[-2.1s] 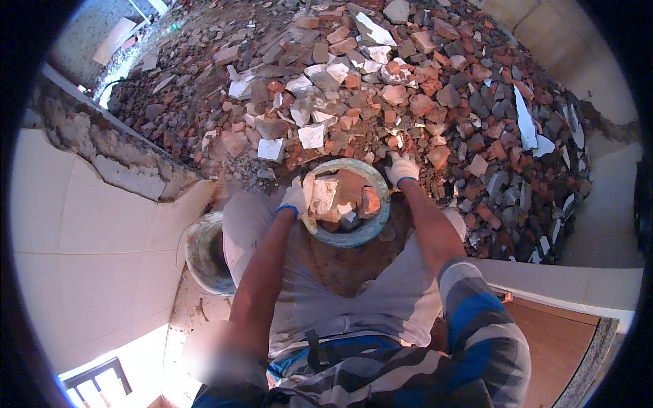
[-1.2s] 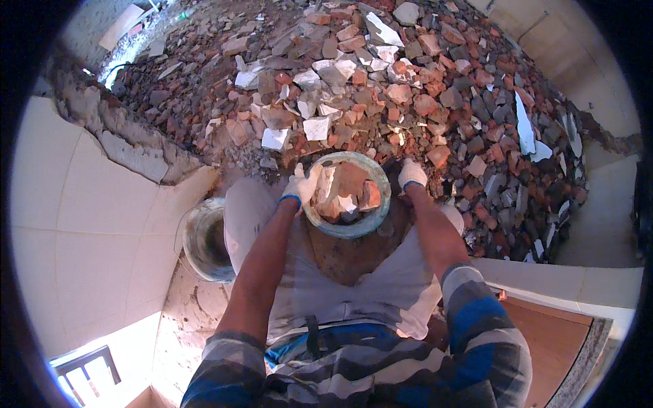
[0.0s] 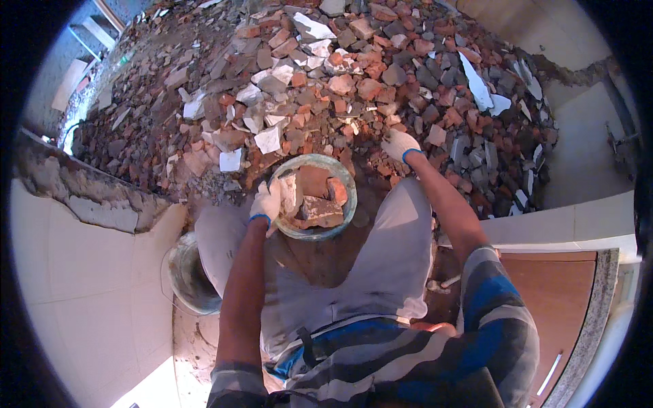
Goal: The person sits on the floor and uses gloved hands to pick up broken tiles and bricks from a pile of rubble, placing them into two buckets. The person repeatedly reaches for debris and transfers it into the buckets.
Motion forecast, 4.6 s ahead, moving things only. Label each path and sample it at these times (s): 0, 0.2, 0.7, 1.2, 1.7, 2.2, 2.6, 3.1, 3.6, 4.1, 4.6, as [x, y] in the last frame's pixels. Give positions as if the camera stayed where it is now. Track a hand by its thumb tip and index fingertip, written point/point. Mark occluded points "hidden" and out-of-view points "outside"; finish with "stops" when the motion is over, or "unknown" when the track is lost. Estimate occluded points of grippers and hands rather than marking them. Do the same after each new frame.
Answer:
orange brick piece: hidden hidden [396, 131] [384, 123] [333, 172] [322, 180] [321, 181] [324, 179] [315, 200] stops
left hand: [275, 179]/[263, 181] [277, 182]/[261, 179] [273, 184]/[260, 180] [274, 180]/[261, 183] [278, 184]/[262, 177] [309, 204]/[286, 216] [311, 205]/[303, 218] [313, 201]/[307, 217] [284, 211]/[278, 220] [270, 209]/[268, 206] [266, 199]/[258, 212]
right hand: [379, 140]/[385, 135] [395, 132]/[409, 129] [392, 132]/[406, 135] [380, 128]/[394, 123] [336, 182]/[347, 167] [331, 191]/[332, 172] [330, 190]/[330, 172] [333, 189]/[336, 171] [326, 182]/[327, 169] [336, 187]/[340, 176] [410, 130]/[418, 122]

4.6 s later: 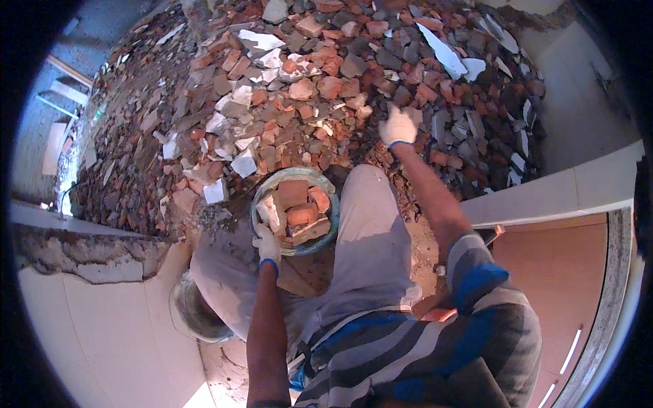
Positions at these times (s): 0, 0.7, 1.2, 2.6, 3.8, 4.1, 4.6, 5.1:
pinkish brick piece: hidden [386, 116] [299, 189] [297, 184] stops
left hand: [258, 223]/[255, 236] [263, 220]/[256, 235] [257, 225]/[264, 228] [256, 224]/[260, 231] [261, 221]/[264, 229] [263, 221]/[262, 225] [282, 222]/[272, 207] [189, 332]/[188, 350]
right hand: [384, 122]/[391, 110] [385, 113]/[394, 94] [317, 206]/[317, 189] [428, 129]/[444, 126] [304, 208]/[305, 184] [310, 193]/[317, 181] [292, 194]/[284, 194] [313, 177]/[300, 185]

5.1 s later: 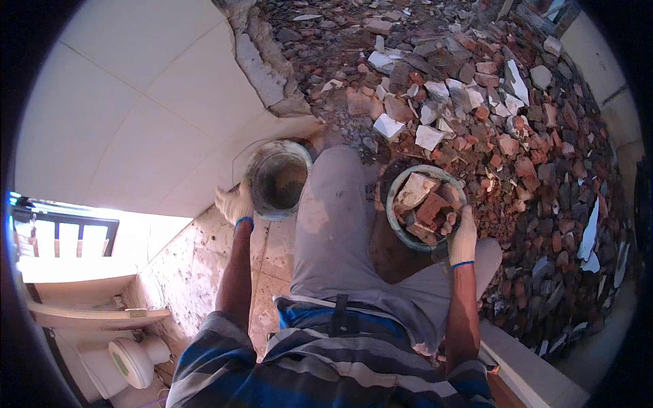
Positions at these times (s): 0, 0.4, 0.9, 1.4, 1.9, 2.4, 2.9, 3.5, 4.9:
green plastic bucket: [426, 207] [425, 207] [424, 208] [406, 202] [312, 170] [265, 181] [266, 187] stops
cement-stained plastic bucket: [279, 180] [269, 192] [240, 271] [243, 273] [239, 273] [240, 275] [241, 272] [229, 260] [396, 179]
left hand: [243, 180]/[221, 189] [246, 213]/[251, 214] [227, 289]/[223, 291] [232, 291]/[229, 295] [227, 289]/[222, 292] [228, 290]/[224, 293] [227, 288]/[225, 291] [217, 278]/[221, 283] [379, 199]/[379, 204]
right hand: [469, 205]/[454, 198] [462, 195]/[448, 191] [440, 178]/[433, 181] [417, 171]/[411, 178] [279, 167]/[282, 184] [265, 170]/[264, 165] [355, 185]/[358, 187] [401, 189]/[403, 192] [540, 258]/[542, 273]

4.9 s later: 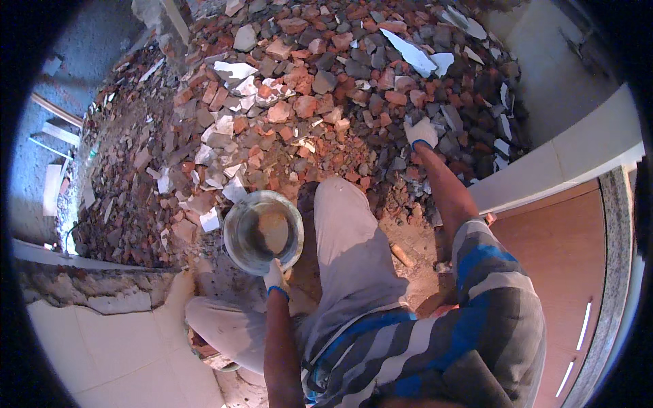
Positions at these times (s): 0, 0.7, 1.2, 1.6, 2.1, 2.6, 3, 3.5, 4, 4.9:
pointed white tile shard: hidden [405, 129] [279, 193] [271, 233] stops
grey mortar piece: hidden hidden hidden hidden [449, 112] [417, 121] [261, 247] stops
grey concrete chunk: hidden hidden hidden hidden hidden hidden hidden [447, 141] [370, 154] [255, 230]
left hand: [273, 257]/[278, 258] [276, 255]/[270, 260] [264, 257]/[266, 256] [259, 259]/[265, 260] [260, 260]/[263, 265] [261, 262]/[261, 270] [258, 262]/[262, 268] [265, 258]/[265, 263] [254, 259]/[264, 261] [256, 261]/[260, 260]
right hand: [406, 122]/[424, 124] [401, 127]/[415, 126] [297, 183]/[300, 181] [339, 158]/[345, 152] [442, 118]/[459, 114] [415, 118]/[419, 126] [379, 140]/[389, 130] [438, 145]/[459, 133] [388, 148]/[376, 147] [419, 179]/[428, 177]

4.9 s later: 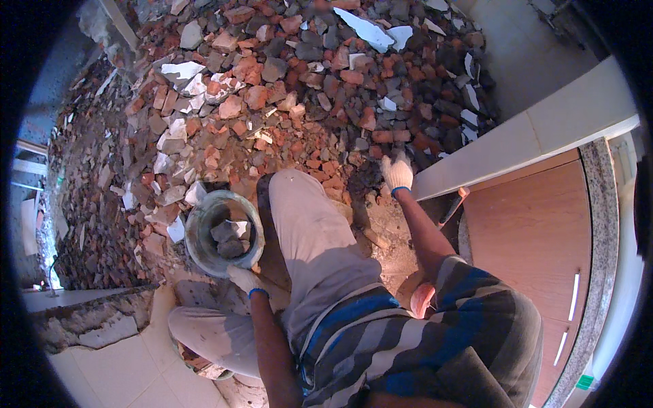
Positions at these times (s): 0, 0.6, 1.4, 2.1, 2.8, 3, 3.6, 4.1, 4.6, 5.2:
cement-stained plastic bucket: [225, 234] [227, 231] [233, 226] [236, 226] [235, 227] [242, 233] [233, 253] [238, 253] stops
long red brick fragment: hidden hidden hidden [420, 144] [223, 186] [214, 237] [207, 253] [207, 262] [217, 293] [217, 293]
left hand: [229, 264]/[233, 262] [233, 259]/[233, 261] [239, 256]/[241, 258] [237, 257]/[247, 258] [243, 252]/[248, 250] [255, 256]/[260, 259] [202, 255]/[189, 263] [200, 261]/[193, 259] [204, 262]/[191, 259] [204, 258]/[192, 254]
right hand: [384, 157]/[393, 155] [415, 135]/[418, 133] [423, 138]/[422, 132] [423, 140]/[421, 129] [238, 170]/[234, 147] [239, 208]/[232, 187] [231, 217]/[219, 209] [213, 258]/[214, 241] [228, 193]/[229, 179] [253, 193]/[256, 176]

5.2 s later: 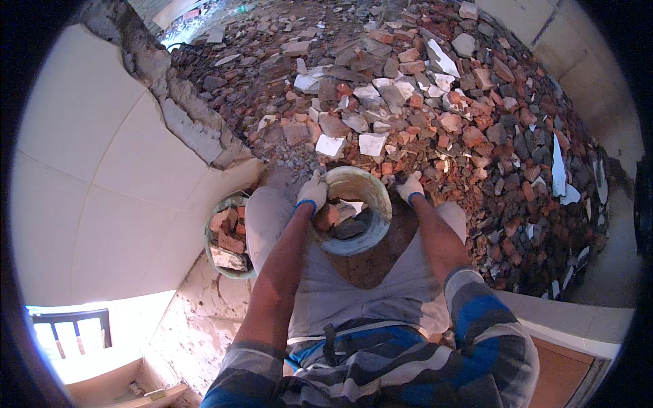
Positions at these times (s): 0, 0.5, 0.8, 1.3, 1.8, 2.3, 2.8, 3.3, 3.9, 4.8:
small dark rubble piece: [401, 178] [404, 179] [347, 187] hidden hidden hidden hidden hidden hidden hidden
white tiled masonry chunk: [372, 144] [372, 144] [372, 144] [369, 143] [368, 144] [368, 144] [364, 155] [329, 158] [322, 200] [322, 200]
light grey stone chunk: [355, 121] [355, 121] [355, 121] [355, 121] [355, 121] [355, 121] [355, 121] [355, 121] [353, 118] [334, 201]
left hand: [322, 184]/[312, 171] [325, 182]/[316, 168] [326, 184]/[318, 169] [331, 185]/[321, 167] [323, 186]/[316, 170] [303, 202]/[291, 188] [314, 194]/[300, 181] [318, 182]/[318, 183] [320, 178]/[325, 184] [312, 197]/[310, 200]
right hand: [396, 186]/[408, 178] [406, 175]/[411, 172] [393, 178]/[390, 174] [376, 150]/[380, 137] [374, 139]/[374, 133] [371, 140]/[372, 135] [366, 154]/[373, 143] [352, 161]/[356, 136] [352, 128]/[360, 107] [350, 161]/[357, 150]

